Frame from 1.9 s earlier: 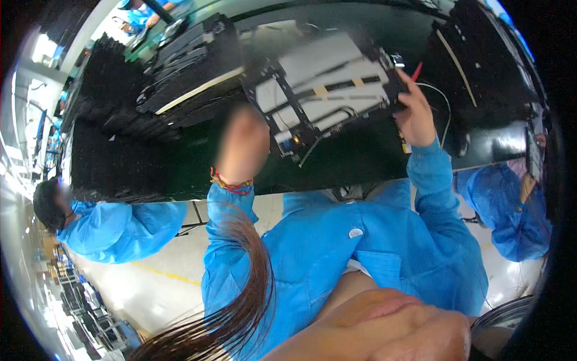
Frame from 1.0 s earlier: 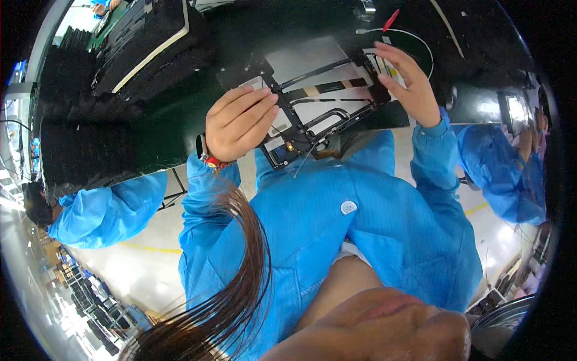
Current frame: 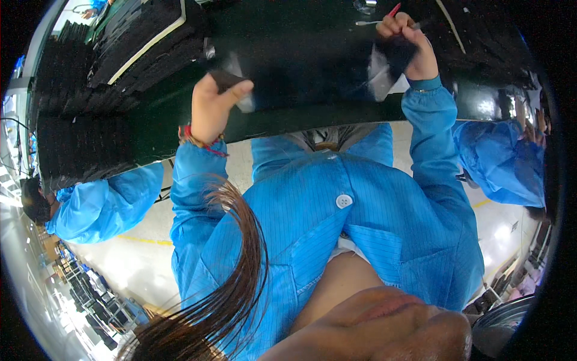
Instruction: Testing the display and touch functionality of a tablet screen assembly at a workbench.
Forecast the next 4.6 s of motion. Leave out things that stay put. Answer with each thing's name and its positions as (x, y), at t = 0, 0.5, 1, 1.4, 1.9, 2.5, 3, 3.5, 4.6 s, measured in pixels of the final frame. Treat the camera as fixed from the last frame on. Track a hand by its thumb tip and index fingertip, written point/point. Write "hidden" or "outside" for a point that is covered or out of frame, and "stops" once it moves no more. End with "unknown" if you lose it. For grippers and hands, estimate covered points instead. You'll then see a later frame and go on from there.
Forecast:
tablet screen assembly: (311, 68) (299, 74) (311, 72) (300, 75) (291, 70) (285, 74) (273, 73) stops
left hand: (246, 88)/(244, 75) (249, 63)/(251, 62) (282, 68)/(264, 50) (342, 97)/(355, 68) (336, 92)/(351, 75) (345, 94)/(351, 88) (372, 67)/(372, 51) (365, 66)/(362, 60) unknown
right hand: (409, 32)/(397, 23) (387, 37)/(384, 31) (375, 80)/(369, 63) (373, 87)/(367, 73) (374, 65)/(375, 71) (370, 58)/(375, 62) (372, 59)/(364, 56) (375, 61)/(375, 55) (374, 66)/(377, 60)

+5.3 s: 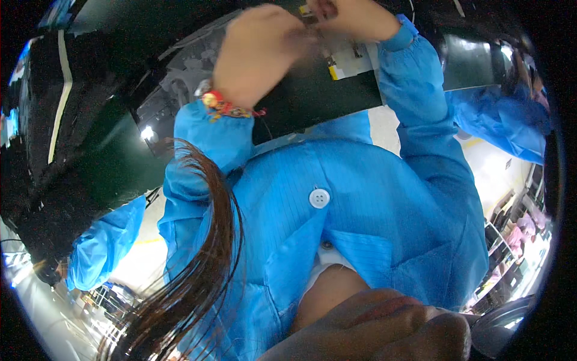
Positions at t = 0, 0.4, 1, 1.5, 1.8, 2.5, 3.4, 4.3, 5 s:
tablet screen assembly: (194, 81) (218, 82) (196, 81) (194, 81) (194, 82) (193, 82) (150, 148) (221, 70) (229, 44)
left hand: (300, 43)/(294, 29) (246, 29)/(225, 8) (302, 38)/(297, 26) (298, 42)/(294, 34) (300, 42)/(297, 32) (311, 43)/(311, 28) (285, 255)/(347, 238) (125, 115)/(127, 94) (135, 46)/(162, 33)
right hand: (318, 28)/(325, 17) (300, 18)/(301, 14) (316, 13)/(309, 3) (312, 6)/(307, 1) (312, 7)/(308, 3) (318, 26)/(311, 15) outside outside (251, 99)/(267, 68)

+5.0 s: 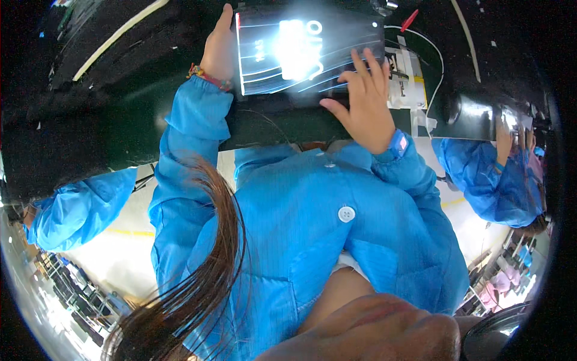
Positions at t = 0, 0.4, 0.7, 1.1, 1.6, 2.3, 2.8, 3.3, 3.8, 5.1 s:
tablet screen assembly: (308, 52) (308, 57) (307, 57) (300, 62) (299, 57) (309, 51) stops
left hand: (230, 13)/(255, 16) (231, 5)/(273, 12) (229, 5)/(268, 11) (224, 8)/(256, 7) (223, 5)/outside (246, 33)/(261, 21) (232, 19)/(253, 14) (213, 15)/(242, 10) (212, 12)/(249, 12) (247, 17)/(255, 22)
right hand: (326, 99)/(346, 81) (308, 110)/(313, 106) (298, 113)/(294, 103) (254, 8)/outside (243, 5)/outside (262, 79)/(247, 58) (367, 76)/(353, 50) outside (368, 58)/(373, 43) (451, 11)/(437, 34)

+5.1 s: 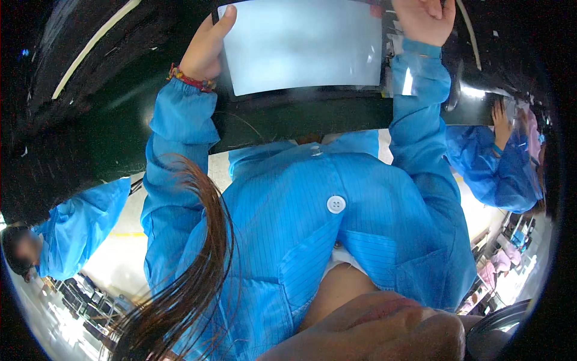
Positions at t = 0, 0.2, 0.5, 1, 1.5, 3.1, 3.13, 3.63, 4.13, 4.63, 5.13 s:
tablet screen assembly: (302, 43) (303, 45) (299, 51) (298, 50) (299, 49) (301, 49) (300, 50) (300, 47) (293, 41) (274, 36) (264, 35)
white cable with plug: (433, 33) (433, 33) (433, 33) (433, 33) (433, 33) (433, 33) (433, 33) (433, 33) (441, 41) (446, 47) (452, 68)
clear protective film: (419, 59) (428, 59) (439, 71) (441, 73) (441, 71) hidden hidden hidden hidden hidden hidden
left hand: (229, 9)/(238, 12) (226, 5)/(246, 12) (200, 6)/(236, 5) (193, 10)/(224, 4) (197, 9)/(221, 3) outside outside outside/(253, 1) (194, 4)/(226, 5) (178, 4)/(217, 4) (173, 5)/(209, 6)
right hand: outside/(440, 21) (475, 21)/(463, 35) (487, 31)/(475, 43) (491, 39)/(479, 48) (489, 34)/(476, 43) (384, 92)/(381, 87) (381, 93)/(379, 87) (339, 101)/(333, 91) (388, 20)/(387, 17) (370, 23)/(371, 19) (375, 26)/(369, 16)

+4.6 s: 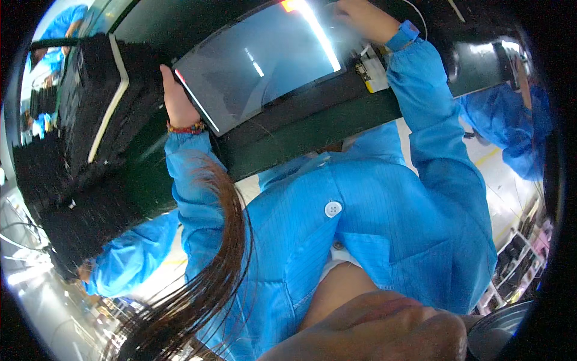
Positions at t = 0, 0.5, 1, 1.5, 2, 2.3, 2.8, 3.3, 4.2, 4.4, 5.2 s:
tablet screen assembly: (257, 65) (249, 67) (247, 68) (249, 67) (249, 68) (247, 70) (246, 70) (245, 71) (259, 65) (256, 66) (254, 65)
white cable with plug: (418, 13) (433, 34) (436, 37) (435, 35) hidden hidden hidden hidden (412, 5) stops
left hand: (164, 66)/(198, 54) (160, 70)/(192, 58) (156, 73)/(190, 61) (158, 72)/(190, 59) (157, 72)/(191, 58) (156, 72)/(189, 59) (154, 73)/(187, 60) (155, 73)/(187, 61) (167, 63)/(198, 51) (165, 63)/(199, 51) (163, 66)/(198, 53)
right hand: (339, 20)/(340, 15) (340, 22)/(332, 14) (344, 30)/(333, 23) (345, 31)/(334, 25) (341, 33)/(331, 26) (341, 35)/(334, 28) (341, 33)/(335, 27) (337, 38)/(333, 32) (435, 47)/(439, 35) (435, 43)/(439, 31) (335, 41)/(327, 27)

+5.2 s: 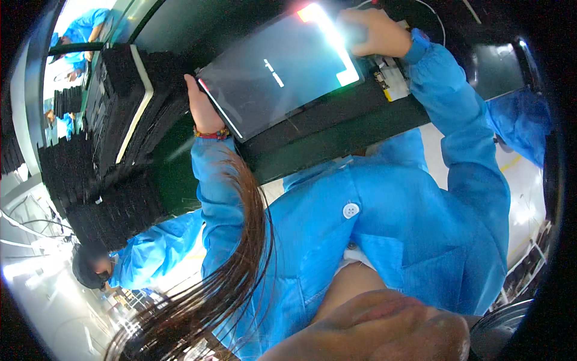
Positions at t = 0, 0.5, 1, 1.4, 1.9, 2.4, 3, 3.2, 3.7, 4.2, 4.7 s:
white cable with plug: (433, 11) (446, 29) (445, 33) (446, 33) (413, 5) stops
left hand: (187, 75)/(220, 61) (183, 78)/(215, 65) (183, 78)/(214, 66) (184, 76)/(216, 63) (190, 71)/(216, 65) (193, 69)/(219, 61) stops
right hand: (353, 48)/(344, 34) (360, 21)/(357, 16) (352, 37)/(350, 36) (348, 37)/(346, 36) (457, 44)/(459, 34) (428, 57)/(428, 42) (374, 32)/(361, 18) (357, 41)/(346, 27) (358, 35)/(358, 23) (337, 79)/(332, 72) (358, 14)/(354, 6)

